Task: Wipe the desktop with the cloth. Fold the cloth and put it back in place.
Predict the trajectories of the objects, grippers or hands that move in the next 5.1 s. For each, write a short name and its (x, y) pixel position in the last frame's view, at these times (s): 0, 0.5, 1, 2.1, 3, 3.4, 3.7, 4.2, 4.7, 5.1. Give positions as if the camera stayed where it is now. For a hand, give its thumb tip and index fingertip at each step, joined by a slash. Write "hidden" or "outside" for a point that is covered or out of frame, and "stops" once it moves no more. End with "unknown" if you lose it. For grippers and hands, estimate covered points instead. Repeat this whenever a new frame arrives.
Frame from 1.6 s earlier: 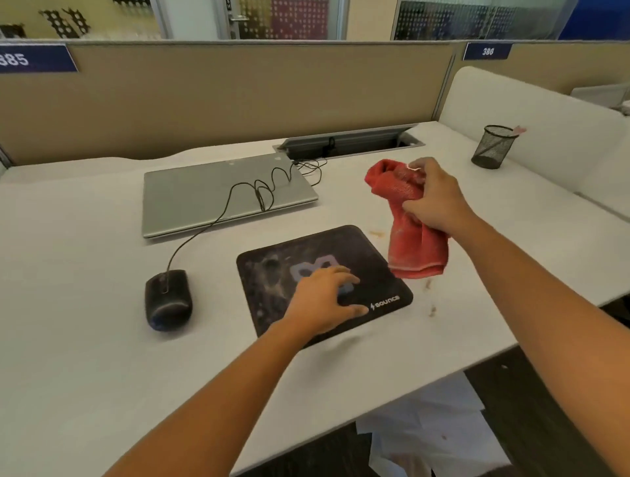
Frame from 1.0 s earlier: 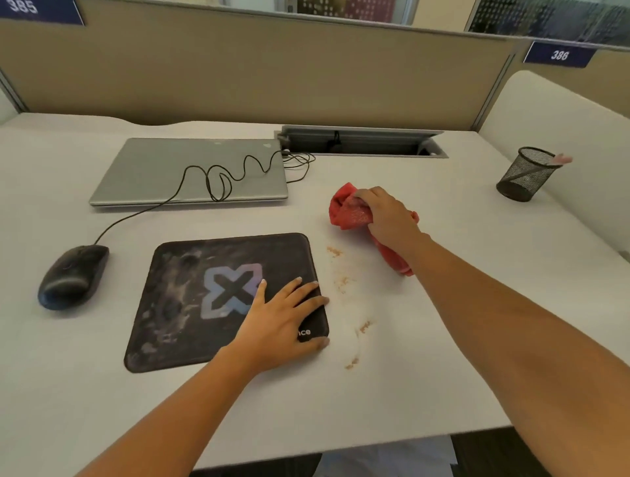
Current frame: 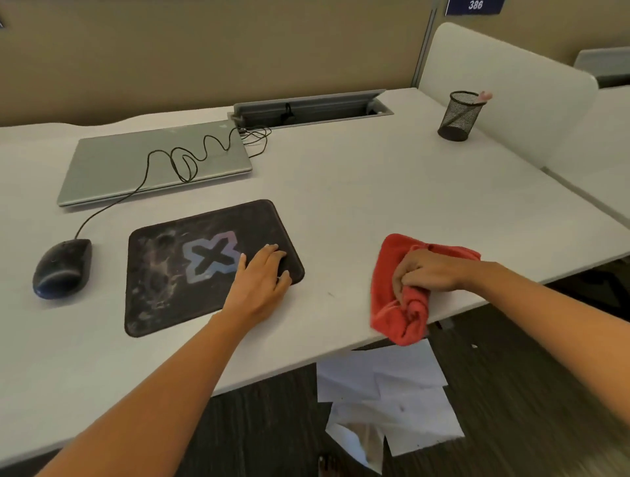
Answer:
red cloth: (408, 285) (339, 261) (479, 326) (422, 193) (338, 168) (344, 144) (351, 139) (365, 140) (375, 134) (386, 131)
left hand: (285, 266)/(283, 249) (304, 272)/(300, 248) (317, 263)/(325, 246) (412, 151)/(430, 156) (305, 146)/(313, 148) (313, 126)/(323, 130) (313, 132)/(322, 132) (340, 134)/(330, 127) (353, 141)/(340, 131) (368, 141)/(353, 129)
right hand: (403, 284)/(403, 305) (328, 267)/(311, 274) (464, 298)/(468, 318) (406, 156)/(400, 145) (374, 169)/(372, 168) (367, 120)/(341, 150) (365, 126)/(361, 128) (374, 118)/(372, 113) (355, 138)/(357, 128) (368, 134)/(370, 123)

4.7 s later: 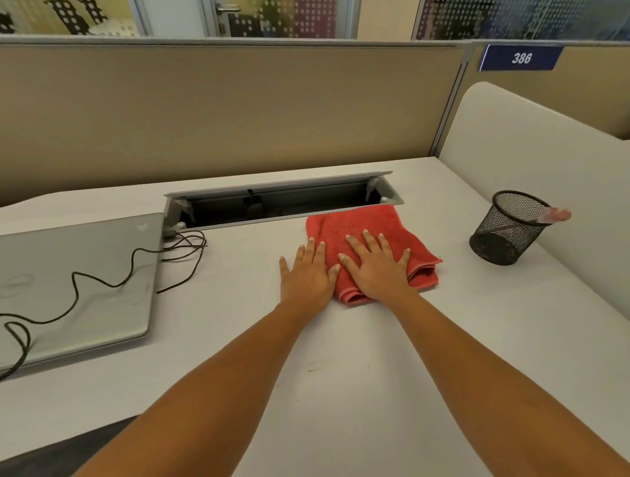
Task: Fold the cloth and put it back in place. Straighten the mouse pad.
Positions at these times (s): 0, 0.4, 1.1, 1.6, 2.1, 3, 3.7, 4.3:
red cloth: (372, 251) (390, 243) (413, 241) (406, 241) stops
black mouse pad with X logo: (59, 457) (59, 457) (59, 457) (59, 457) outside outside (280, 387) (287, 338)
left hand: (336, 262)/(321, 238) (360, 260)/(341, 234) (333, 278)/(312, 246) (97, 405)/(79, 362) outside outside (228, 397)/(211, 352) (236, 355)/(221, 315)
right hand: (341, 253)/(348, 231) (362, 244)/(367, 223) (362, 252)/(369, 237) (177, 433)/(191, 403) outside/(142, 469) (221, 410)/(245, 372) (282, 395)/(311, 337) (286, 349)/(313, 301)

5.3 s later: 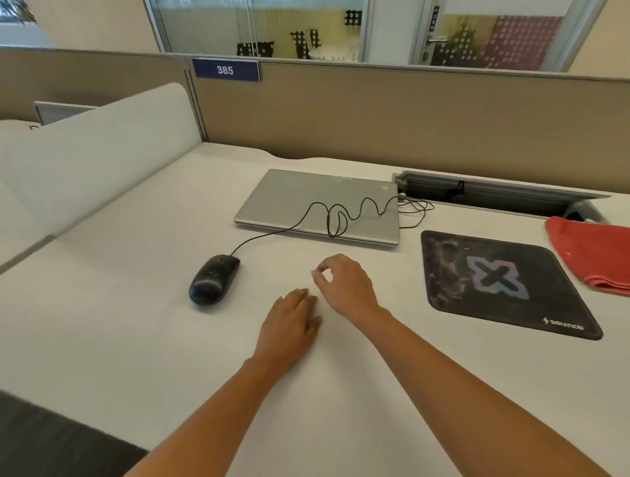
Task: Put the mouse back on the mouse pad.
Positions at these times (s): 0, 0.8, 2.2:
black wired mouse: (214, 279) (263, 262) (511, 261)
left hand: (318, 313)/(316, 293) (241, 328)/(243, 303) (369, 294)/(361, 272)
right hand: (314, 267)/(317, 268) (238, 272)/(250, 260) (499, 265)/(508, 250)

